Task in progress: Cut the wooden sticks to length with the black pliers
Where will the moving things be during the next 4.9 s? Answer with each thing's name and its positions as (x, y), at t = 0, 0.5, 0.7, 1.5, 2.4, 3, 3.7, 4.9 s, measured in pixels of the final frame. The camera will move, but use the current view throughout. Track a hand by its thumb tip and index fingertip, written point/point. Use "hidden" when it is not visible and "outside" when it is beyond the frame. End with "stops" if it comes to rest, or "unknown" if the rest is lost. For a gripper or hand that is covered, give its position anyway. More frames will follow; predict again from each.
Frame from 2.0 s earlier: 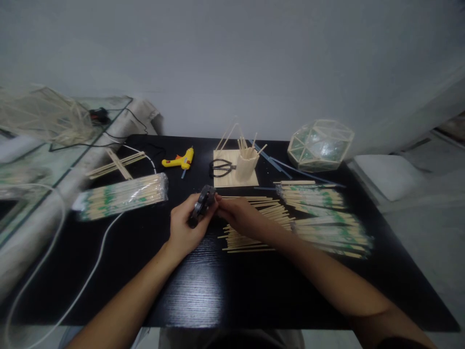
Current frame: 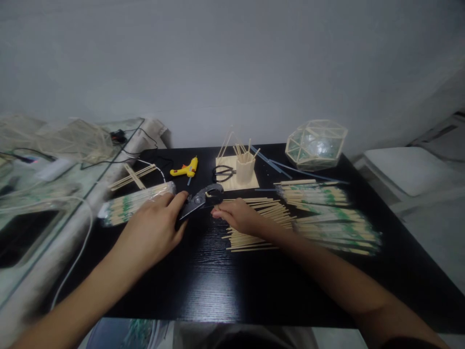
black pliers: (195, 203) (195, 202) (194, 201) (183, 182) (214, 196) (221, 197) (217, 202) (216, 210)
thin wooden stick: (215, 204) (214, 205) (214, 203) (229, 196) (247, 210) (243, 209) (229, 201) (227, 211)
left hand: (185, 215)/(187, 195) (181, 215)/(185, 203) (179, 214)/(184, 204) (182, 194)/(183, 181) (212, 201)/(214, 213) (219, 204)/(217, 213) (219, 210)/(210, 216) (219, 219)/(217, 205)
right hand: (215, 213)/(217, 220) (214, 213)/(217, 220) (214, 212)/(216, 220) (229, 193)/(223, 195) (243, 195)/(241, 196) (228, 196)/(229, 202) (227, 199)/(226, 200) (220, 208)/(233, 220)

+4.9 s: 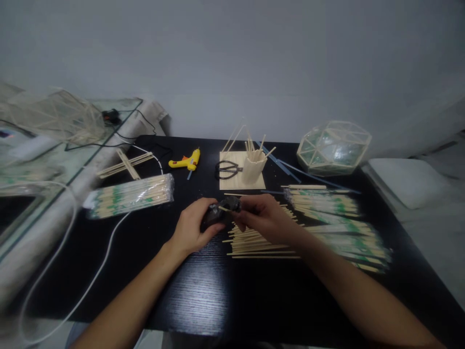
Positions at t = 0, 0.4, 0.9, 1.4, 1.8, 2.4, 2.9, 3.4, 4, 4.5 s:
black pliers: (219, 210) (219, 211) (220, 213) (220, 212) (219, 208) (226, 220) (226, 220) (225, 219) (216, 195) (218, 197)
thin wooden stick: (236, 216) (235, 217) (238, 220) (236, 215) (239, 215) (261, 239) (260, 240) (261, 243) (247, 235) (243, 251)
left hand: (223, 222)/(219, 205) (221, 222)/(218, 206) (222, 225)/(218, 210) (221, 220)/(213, 221) (223, 214)/(217, 218) (234, 227)/(221, 231) (230, 224)/(217, 229) (229, 221)/(211, 231) (226, 208)/(221, 218) (233, 216)/(232, 215)
right hand: (228, 213)/(241, 227) (229, 214)/(240, 231) (233, 215)/(238, 230) (233, 212)/(238, 225) (231, 205)/(236, 217) (236, 210)/(240, 211) (237, 211)/(241, 212) (237, 208)/(243, 210) (237, 197)/(240, 198) (226, 210)/(234, 210)

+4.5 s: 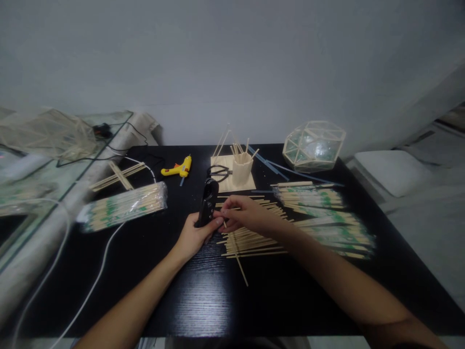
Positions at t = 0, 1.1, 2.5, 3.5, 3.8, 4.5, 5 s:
black pliers: (209, 201) (197, 197) (214, 204) (213, 203) (195, 194) (153, 186) (160, 187)
thin wooden stick: (235, 250) (230, 249) (231, 206) (232, 206) (275, 192) (253, 140) (247, 158)
left hand: (224, 217)/(224, 217) (213, 208)/(213, 216) (208, 214)/(207, 208) (205, 213)/(204, 206) (203, 200)/(203, 204) (170, 188)/(169, 182) (178, 190)/(179, 185)
right hand: (216, 212)/(224, 212) (237, 198)/(238, 197) (225, 203)/(228, 216) (223, 207)/(227, 218) (260, 186)/(261, 187) (261, 122)/(262, 121) (254, 150)/(254, 138)

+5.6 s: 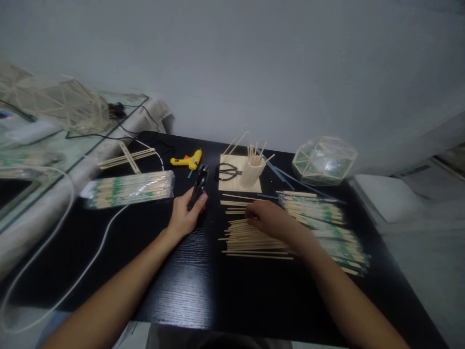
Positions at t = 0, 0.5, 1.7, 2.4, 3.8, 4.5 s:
black pliers: (198, 186) (202, 186) (209, 186) (209, 190) (222, 208) (222, 209)
thin wooden stick: hidden (247, 216) (262, 193) (245, 193) (243, 205) (243, 205)
left hand: (205, 196)/(206, 200) (207, 196)/(209, 198) (213, 199)/(213, 199) (213, 201)/(209, 196) (220, 218)/(223, 209) (220, 217)/(222, 208)
right hand: (250, 219)/(247, 221) (248, 224)/(246, 224) (260, 189)/(258, 189) (243, 196)/(241, 197) (236, 207)/(235, 208) (236, 207)/(237, 206)

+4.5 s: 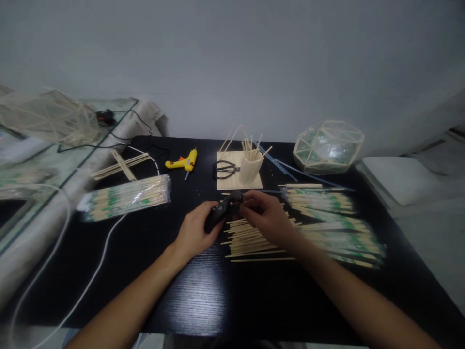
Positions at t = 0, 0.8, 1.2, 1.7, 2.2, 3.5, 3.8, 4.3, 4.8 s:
left hand: (220, 218)/(222, 208) (221, 219)/(222, 209) (221, 218)/(222, 209) (220, 218)/(219, 214) (219, 219)/(221, 213) (220, 220)/(220, 217) (219, 221)/(217, 221) (221, 220)/(219, 219) (220, 222)/(221, 218)
right hand: (233, 208)/(235, 206) (234, 207)/(235, 212) (234, 207)/(237, 211) (235, 206)/(235, 209) (235, 206)/(236, 207) (235, 206)/(236, 208) (236, 206)/(236, 208) (237, 205)/(240, 214) (235, 209)/(241, 220)

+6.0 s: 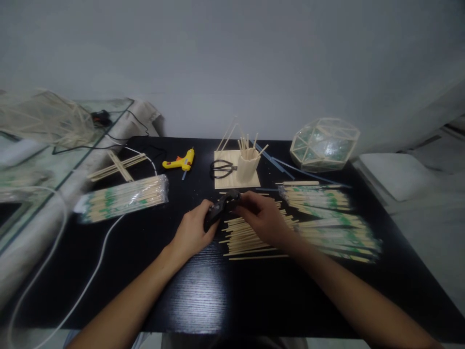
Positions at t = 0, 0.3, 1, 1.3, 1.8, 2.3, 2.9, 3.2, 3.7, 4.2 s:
right hand: (231, 207)/(232, 207) (236, 207)/(233, 211) (235, 207)/(238, 219) (236, 206)/(240, 218) (236, 207)/(240, 219) stops

